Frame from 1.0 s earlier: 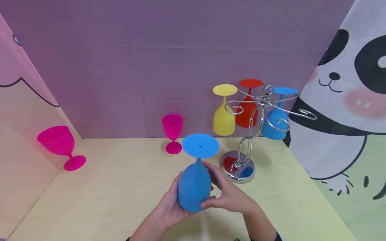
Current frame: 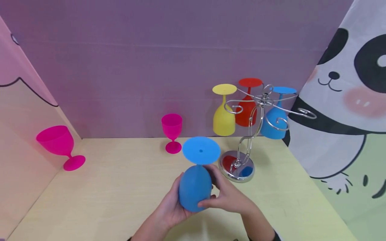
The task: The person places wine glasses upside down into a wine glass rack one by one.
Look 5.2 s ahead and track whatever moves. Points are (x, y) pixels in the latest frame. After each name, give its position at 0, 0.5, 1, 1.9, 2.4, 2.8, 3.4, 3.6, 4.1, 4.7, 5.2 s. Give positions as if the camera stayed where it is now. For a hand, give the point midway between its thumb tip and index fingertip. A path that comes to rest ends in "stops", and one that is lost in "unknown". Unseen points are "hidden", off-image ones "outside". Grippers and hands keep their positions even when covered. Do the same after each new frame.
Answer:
blue plastic wine glass: (197, 179) (194, 180) (206, 167) (235, 135) (238, 131) (238, 130) (237, 130) (237, 130) (236, 129) (231, 129) (226, 130)
right hand: (200, 179) (197, 181) (210, 170) (237, 140) (241, 135) (241, 133) (242, 133) (241, 133) (240, 133) (235, 133) (230, 134)

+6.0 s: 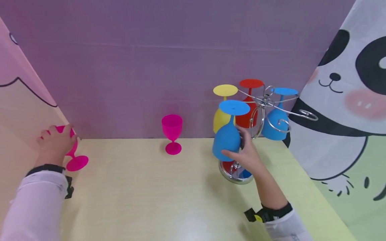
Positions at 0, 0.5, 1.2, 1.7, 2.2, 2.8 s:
right hand: (230, 137) (233, 138) (233, 138) (241, 138) (242, 149) (271, 105)

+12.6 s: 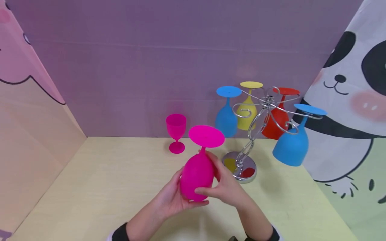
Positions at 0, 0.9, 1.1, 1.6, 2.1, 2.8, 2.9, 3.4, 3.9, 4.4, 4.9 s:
pink plastic wine glass: (199, 169) (223, 153) (233, 150) (245, 138) (244, 136) (241, 133) (241, 133) (234, 131) (233, 134) (235, 136) (237, 137)
left hand: (195, 167) (163, 143) (155, 133) (163, 110) (180, 114) (188, 121) (189, 121) (187, 124) stops
right hand: (200, 168) (224, 154) (235, 149) (246, 137) (245, 135) (243, 132) (243, 131) (235, 130) (234, 135) (235, 137) (237, 138)

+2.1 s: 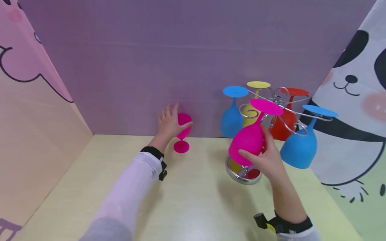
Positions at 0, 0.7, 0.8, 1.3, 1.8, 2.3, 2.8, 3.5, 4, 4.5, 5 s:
pink plastic wine glass: (250, 137) (248, 134) (248, 134) (240, 132) (240, 135) stops
left hand: (185, 113) (193, 121) (194, 121) (192, 123) stops
right hand: (251, 135) (249, 133) (249, 132) (241, 131) (239, 135) (241, 138) (243, 138) (245, 138) (250, 140) (259, 148) (276, 126)

